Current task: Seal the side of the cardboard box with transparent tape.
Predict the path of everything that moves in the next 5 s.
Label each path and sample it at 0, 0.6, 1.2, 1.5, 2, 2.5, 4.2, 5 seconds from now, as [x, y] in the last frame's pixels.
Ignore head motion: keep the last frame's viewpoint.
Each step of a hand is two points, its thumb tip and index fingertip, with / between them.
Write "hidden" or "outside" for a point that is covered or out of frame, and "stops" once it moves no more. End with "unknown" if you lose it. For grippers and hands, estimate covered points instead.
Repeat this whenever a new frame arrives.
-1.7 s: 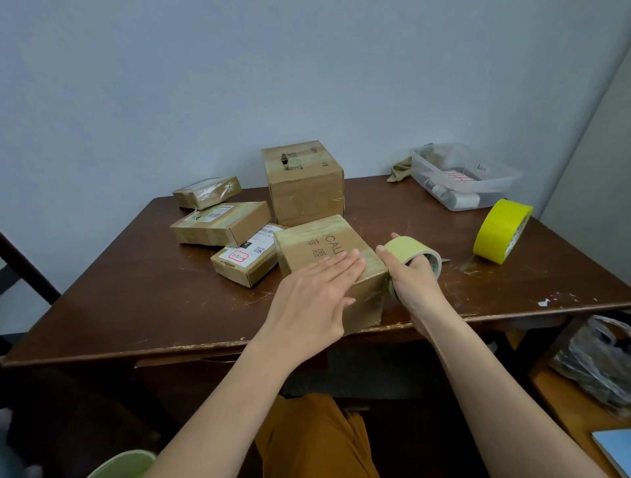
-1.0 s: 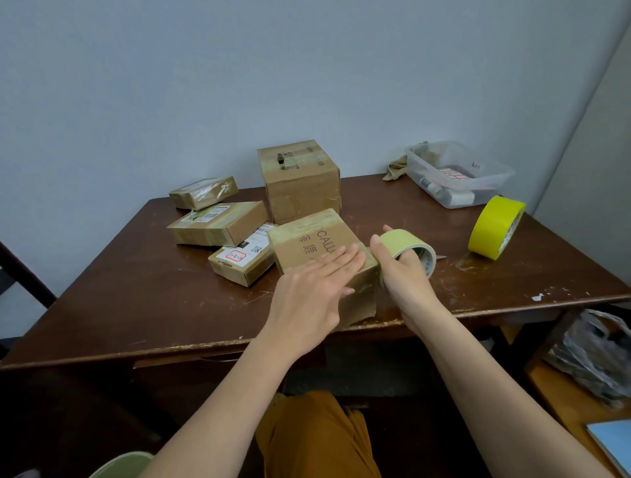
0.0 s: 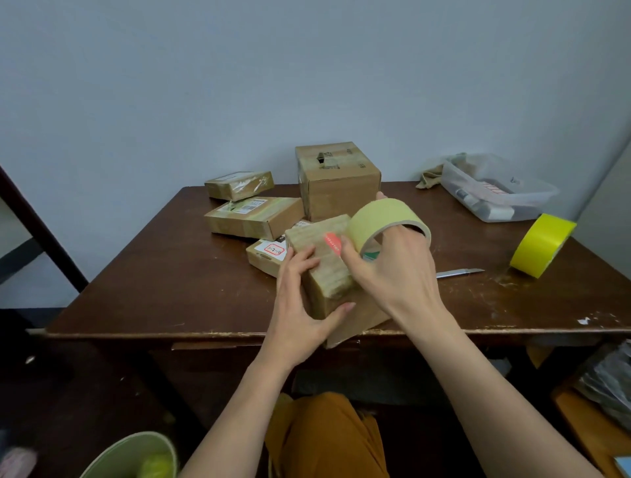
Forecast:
cardboard box with red stickers and yellow-white label: [335, 278] [345, 276] [345, 275] [345, 276] [346, 276] [347, 275] [347, 272] [335, 272]
pale transparent tape roll: [388, 232] [426, 228] [427, 232] [426, 232] [428, 218] [424, 245] [422, 252] [414, 241]
left hand: [353, 301]/[320, 254] [352, 300]/[319, 254] [353, 300]/[321, 254] [353, 300]/[320, 255] [354, 300]/[320, 255] [353, 301]/[320, 254] [391, 289]/[388, 236] [381, 266]/[357, 223]
right hand: [340, 232]/[368, 220] [383, 226]/[402, 223] [384, 238]/[416, 203] [383, 239]/[410, 218] [383, 227]/[401, 224] [390, 235]/[398, 240] [410, 223]/[395, 233] [394, 200]/[357, 223]

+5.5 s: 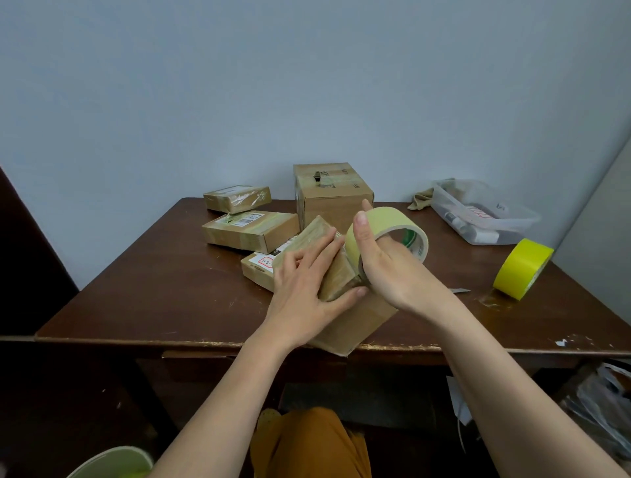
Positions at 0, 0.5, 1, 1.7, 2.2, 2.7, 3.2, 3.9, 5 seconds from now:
cardboard box with red stickers and yellow-white label: [330, 286] [321, 288] [338, 287] [349, 285] [351, 285] [351, 286] [357, 288] [358, 288] [345, 268]
pale transparent tape roll: [387, 239] [362, 234] [409, 240] [437, 246] [435, 252] [429, 264] [416, 283] [414, 282] [387, 222]
left hand: [366, 285]/[348, 231] [354, 291]/[327, 234] [342, 309]/[316, 268] [344, 309]/[316, 268] [343, 310]/[316, 269] [343, 310]/[315, 270] [349, 315]/[346, 268] [357, 316]/[383, 275] [383, 287]/[361, 240]
right hand: [357, 213]/[351, 207] [320, 238]/[328, 247] [365, 245]/[380, 242] [394, 247]/[412, 250] [394, 251]/[419, 251] [392, 259]/[416, 247] [386, 262]/[390, 273] [384, 257]/[390, 269] [388, 208]/[373, 211]

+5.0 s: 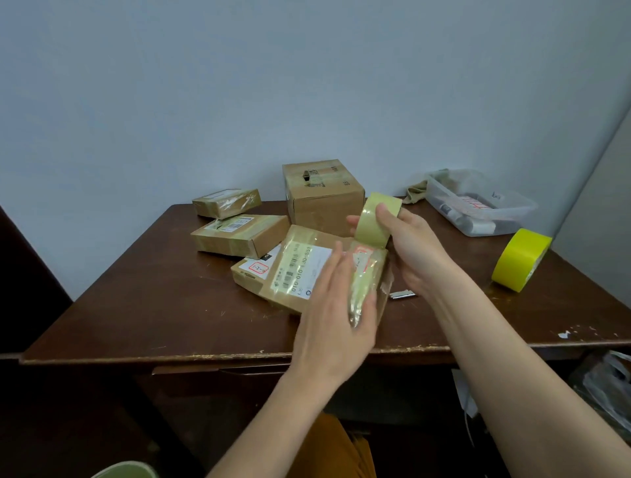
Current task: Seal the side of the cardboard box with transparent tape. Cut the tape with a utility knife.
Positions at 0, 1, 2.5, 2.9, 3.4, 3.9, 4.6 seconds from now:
cardboard box with red stickers and yellow-white label: [325, 278] [355, 312] [330, 311] stops
pale transparent tape roll: [377, 220] [400, 252] [374, 253] [382, 255] [363, 251] [360, 243] [362, 245]
silver utility knife: [403, 294] [403, 294] [459, 253] [454, 279] [429, 278] [424, 276] [483, 317]
left hand: [374, 289]/[350, 241] [410, 294]/[365, 231] [378, 293]/[368, 224] [386, 297]/[371, 223] [361, 297]/[356, 220] [362, 291]/[349, 211] [365, 294]/[350, 212]
right hand: [377, 205]/[362, 209] [426, 220]/[392, 236] [477, 248]/[450, 243] [442, 268]/[442, 267] [419, 268]/[421, 265] [411, 264]/[413, 264] [466, 296]/[469, 300]

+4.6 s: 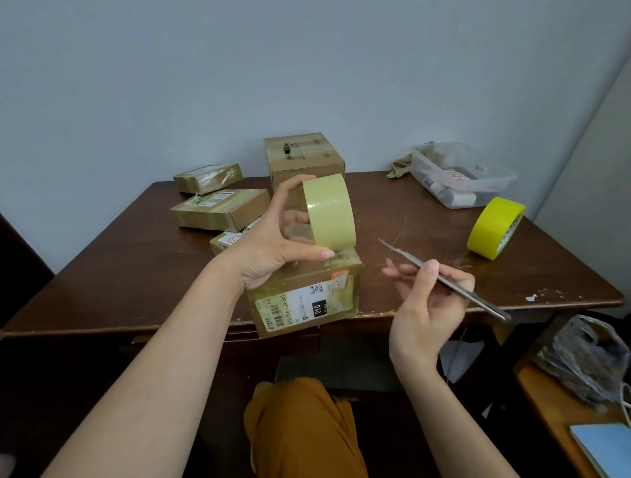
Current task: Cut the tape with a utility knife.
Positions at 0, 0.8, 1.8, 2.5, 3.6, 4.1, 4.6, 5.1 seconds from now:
pale transparent tape roll: [329, 212] [331, 212] [318, 198] [449, 211] [449, 242] [457, 239] [455, 239] [448, 242]
silver utility knife: [446, 280] [412, 291] [376, 276] stops
left hand: [331, 260]/[319, 180] [335, 260]/[320, 180] [330, 248]/[307, 168] [447, 253]/[416, 176] [438, 292]/[419, 275] [437, 275]/[441, 276] [423, 281]/[428, 275] [422, 278]/[410, 281]
right hand: [430, 260]/[432, 263] [387, 268]/[393, 274] [360, 239]/[363, 206] [457, 209]/[448, 195] [443, 261]/[450, 247] [448, 255]/[458, 247] [443, 256]/[457, 253] [437, 257]/[454, 262]

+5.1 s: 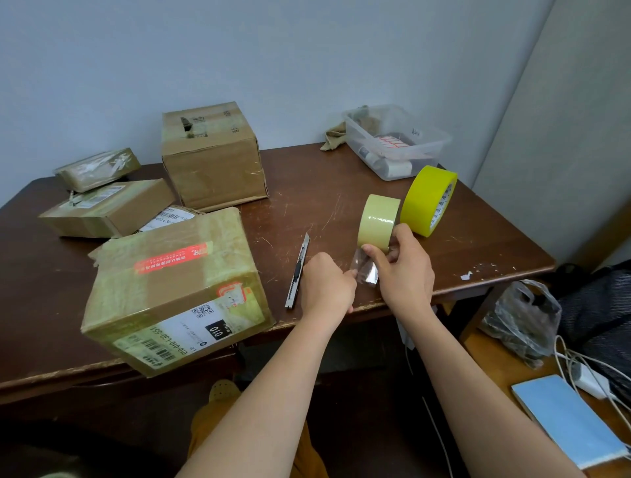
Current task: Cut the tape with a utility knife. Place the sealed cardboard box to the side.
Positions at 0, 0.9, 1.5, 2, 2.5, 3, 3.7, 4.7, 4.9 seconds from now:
cardboard box with red stickers and yellow-white label: [177, 291] [177, 291] [182, 292] [175, 296] [190, 288] [185, 285] [182, 286] [193, 281] [191, 280]
left hand: [353, 266]/[341, 271] [285, 234]/[270, 253] [226, 283]/[220, 250] [230, 282]/[224, 273] [217, 261]/[205, 255] [157, 249]/[108, 221] [123, 241]/[108, 228] [122, 251]/[99, 232] [122, 248]/[103, 230]
right hand: [366, 242]/[384, 246] [361, 255]/[384, 235] [231, 288]/[223, 249] [237, 281]/[234, 271] [241, 259]/[237, 229] [172, 261]/[212, 213] [167, 236]/[202, 191] [167, 196]/[195, 217] [168, 232]/[174, 208]

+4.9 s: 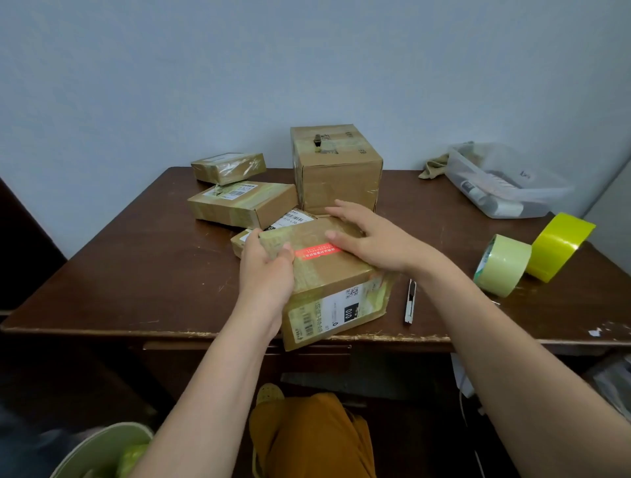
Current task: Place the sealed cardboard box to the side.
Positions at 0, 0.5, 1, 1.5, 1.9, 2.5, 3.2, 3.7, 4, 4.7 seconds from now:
cardboard box with red stickers and yellow-white label: [323, 279] [338, 287] [322, 278] [332, 251] [326, 223] [405, 209] [426, 227] [451, 206] [441, 214] [473, 167]
left hand: [282, 241]/[263, 222] [264, 244]/[304, 253] [290, 274]/[291, 253] [248, 232]/[271, 226] [332, 248]/[295, 204] [344, 219]/[326, 189] [366, 203]/[384, 197] [411, 200]/[369, 196] [399, 198]/[389, 212] [443, 157]/[437, 181]
right hand: [324, 234]/[321, 213] [357, 275]/[352, 236] [371, 213]/[365, 236] [377, 218]/[385, 234] [397, 225]/[369, 251] [455, 224]/[424, 226] [439, 213]/[473, 166] [501, 198]/[476, 197] [489, 210]/[461, 215] [476, 177]/[496, 166]

